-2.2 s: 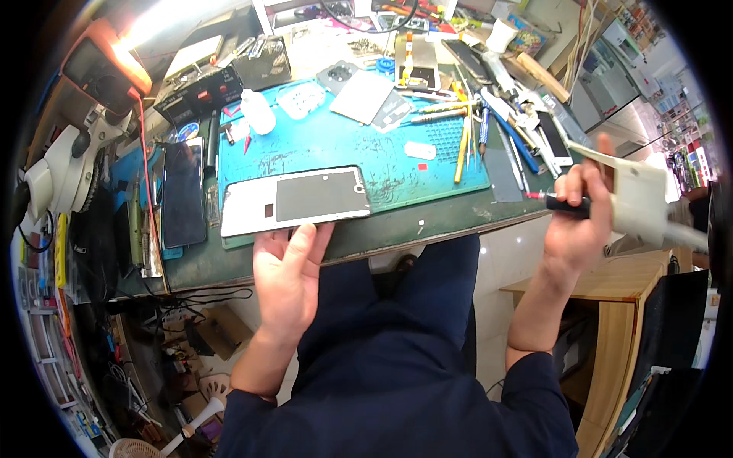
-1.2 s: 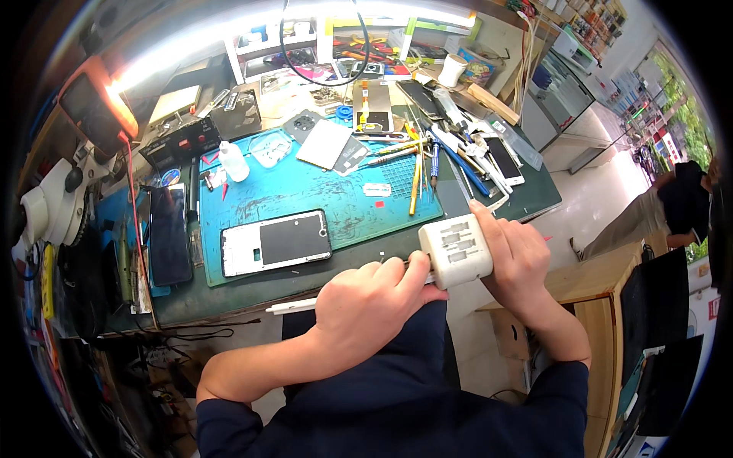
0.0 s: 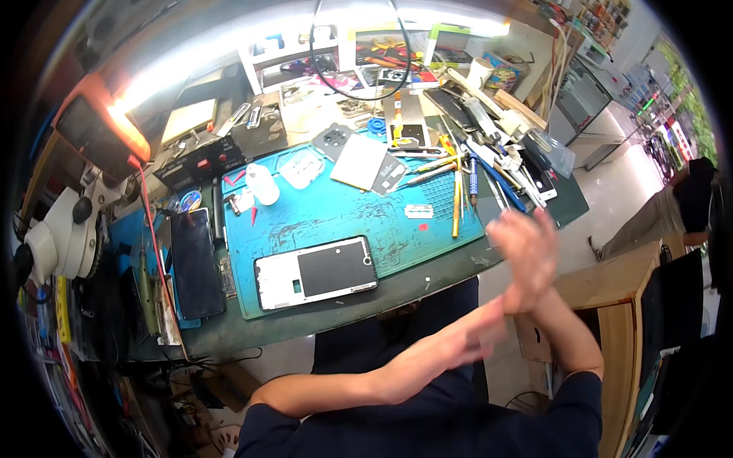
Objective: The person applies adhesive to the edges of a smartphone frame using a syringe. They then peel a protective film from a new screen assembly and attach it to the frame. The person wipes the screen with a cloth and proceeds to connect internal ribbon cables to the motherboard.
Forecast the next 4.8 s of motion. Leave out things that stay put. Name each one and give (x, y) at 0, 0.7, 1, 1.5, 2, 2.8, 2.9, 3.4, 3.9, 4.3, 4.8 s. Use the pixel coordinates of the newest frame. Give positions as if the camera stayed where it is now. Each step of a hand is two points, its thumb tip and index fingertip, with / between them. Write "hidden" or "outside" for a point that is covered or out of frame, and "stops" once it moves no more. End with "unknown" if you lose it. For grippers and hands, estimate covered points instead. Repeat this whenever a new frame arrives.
phone screen assembly with orange ribbon cable: (405, 120) (421, 108) (448, 104) (433, 273) (447, 287) (439, 313) (441, 315) (489, 313) (488, 314) (486, 315) (490, 327)
clear protective film with red tab: hidden hidden hidden hidden hidden hidden hidden (419, 313) (423, 320) (417, 320) (434, 327)
left hand: (456, 333)/(492, 325) (376, 389)/(396, 370) (390, 379)/(412, 356) (403, 278)/(409, 259) (376, 276)/(389, 270) (387, 298)/(394, 295) (390, 296)/(394, 294) (387, 280)/(387, 283) (379, 283)/(379, 289) (379, 281)/(383, 268) (437, 312)/(435, 302)
right hand: (501, 258)/(494, 228) (416, 104)/(426, 116) (458, 105)/(458, 105) (466, 299)/(472, 244) (456, 317)/(458, 272) (455, 357)/(449, 301) (463, 364)/(449, 302) (531, 337)/(449, 315) (524, 312)/(453, 313) (521, 313)/(453, 307) (531, 323)/(462, 311)

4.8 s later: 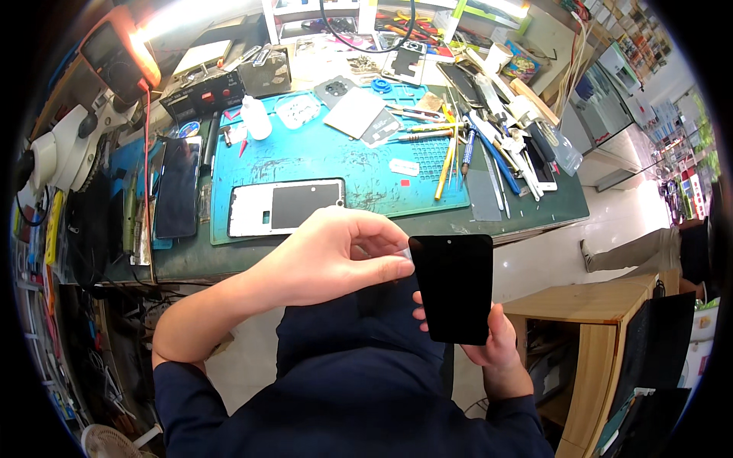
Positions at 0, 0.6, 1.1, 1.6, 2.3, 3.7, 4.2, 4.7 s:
phone screen assembly with orange ribbon cable: (454, 289) (448, 284) (445, 285) (447, 294) (455, 317) (471, 309) (478, 309) (478, 310)
clear protective film with red tab: (395, 281) (387, 282) (385, 281) (399, 294) (379, 314) (405, 299) (406, 294) (404, 293)
left hand: (401, 264)/(401, 255) (395, 257)/(396, 256) (388, 257)/(393, 255) (404, 280)/(412, 271) (347, 305)/(375, 249) (414, 346)/(421, 325) (413, 344)/(419, 312) (413, 346)/(417, 308)
right hand: (504, 302)/(433, 278) (497, 291)/(429, 275) (492, 285)/(425, 276) (456, 319)/(437, 297) (449, 328)/(447, 325) (448, 344)/(442, 343) stops

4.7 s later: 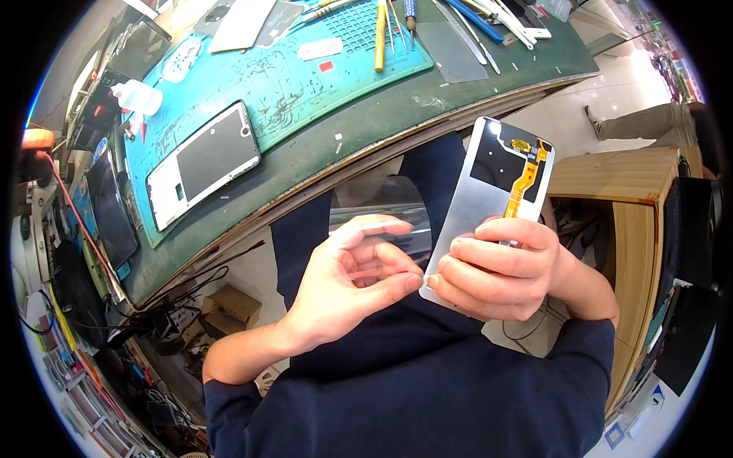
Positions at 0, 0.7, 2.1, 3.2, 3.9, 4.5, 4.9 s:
phone screen assembly with orange ribbon cable: (490, 214) (495, 216) (587, 212) (607, 198) (510, 153) (489, 158) (499, 185)
clear protective film with red tab: (380, 214) (374, 213) (595, 74) hidden hidden hidden hidden
left hand: (411, 284)/(405, 228) (412, 280)/(402, 222) (582, 90)/(576, 86) (456, 150)/(453, 132) (494, 211)/(497, 177) (401, 222)/(394, 203) (370, 297)/(336, 284)
right hand: (461, 274)/(451, 274) (460, 271)/(452, 271) (564, 242)/(568, 241) (587, 197)/(601, 188) (474, 237)/(533, 166) (475, 300)/(453, 150) (452, 330)/(430, 184)

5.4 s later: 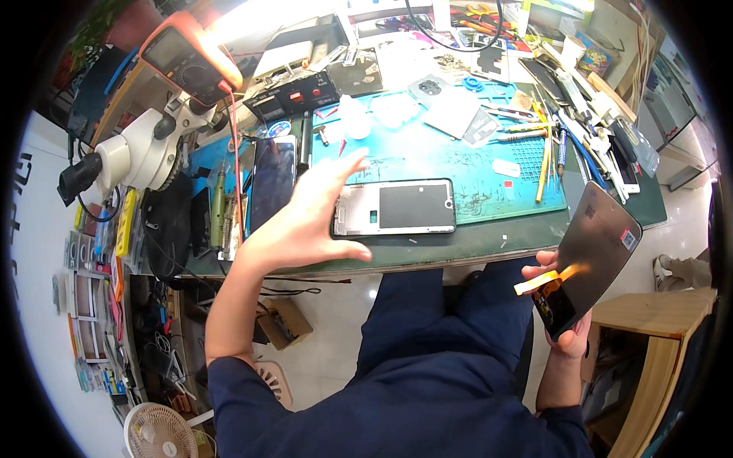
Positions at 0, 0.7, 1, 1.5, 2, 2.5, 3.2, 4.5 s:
smartphone frame with silver and black interior: (394, 207) (383, 191) (378, 194) (382, 240) (420, 249) (423, 254) (387, 200) (405, 114)
phone screen assembly with orange ribbon cable: (584, 261) (582, 255) (584, 259) (570, 256) (580, 256) (585, 243) (564, 165) (463, 133)
left hand: (367, 261)/(362, 150) (357, 224)/(324, 109) (355, 220)/(326, 156) (276, 268)/(345, 242) (358, 252)/(422, 249) (379, 248)/(452, 244) (368, 247)/(420, 173) (423, 155)/(412, 100)
right hand: (572, 343)/(556, 254) (566, 335)/(554, 253) (567, 336)/(557, 255) (561, 335)/(546, 256) (564, 338)/(549, 254) (585, 331)/(563, 233) (551, 281)/(532, 168) (467, 178)/(455, 97)

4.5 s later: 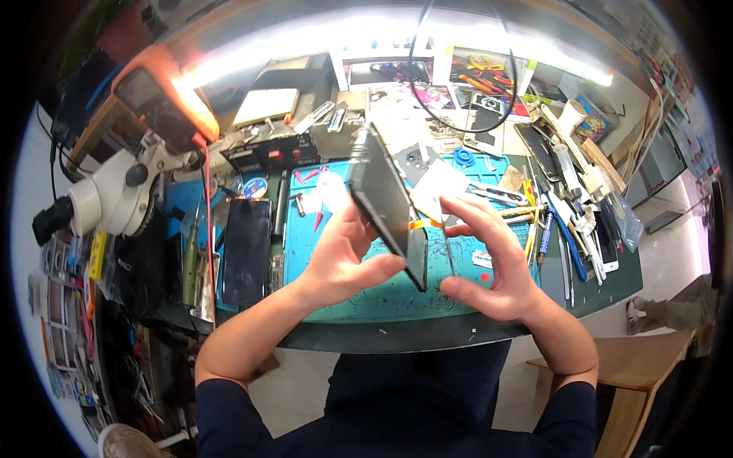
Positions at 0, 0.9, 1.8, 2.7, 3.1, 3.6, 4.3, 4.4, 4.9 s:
smartphone frame with silver and black interior: (387, 204) (399, 212) (397, 214) (391, 221) (391, 222) (389, 225) (385, 230) (385, 230) (386, 236)
phone screen assembly with orange ribbon cable: (447, 243) (412, 209) (407, 208) (403, 205) (402, 206) (402, 207) stops
left hand: (402, 263)/(398, 185) (417, 267)/(413, 187) (415, 265)/(411, 190) (413, 266)/(407, 190) (410, 266)/(407, 194) stops
right hand: (444, 289)/(446, 200) (434, 292)/(435, 206) (428, 293)/(430, 210) (427, 296)/(426, 216) stops

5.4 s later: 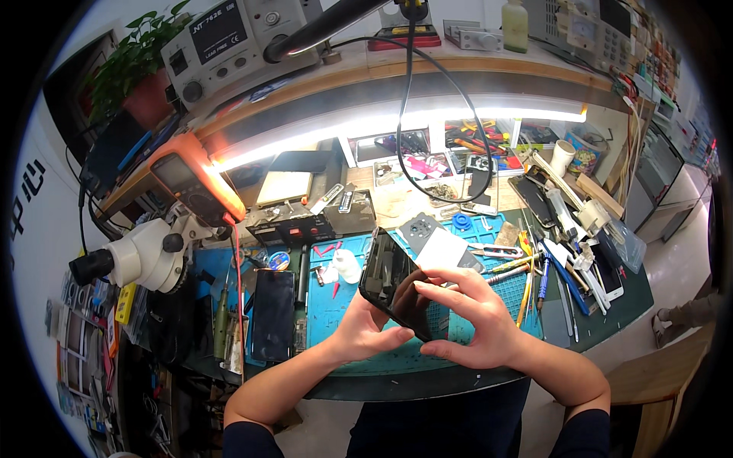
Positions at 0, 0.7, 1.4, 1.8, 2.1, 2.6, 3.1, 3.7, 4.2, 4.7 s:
phone screen assembly with orange ribbon cable: (400, 283) (399, 283) (398, 283) (396, 282) (393, 276) (378, 281) (386, 286) (385, 285) (387, 277) (411, 270)
left hand: (412, 335)/(413, 266) (412, 334)/(415, 269) (410, 335)/(412, 273) (411, 332)/(412, 270) (405, 319)/(416, 272) (317, 261)/(388, 250) (349, 276)/(406, 256) (352, 278)/(405, 253) (354, 273)/(405, 249) (398, 298)/(400, 287)

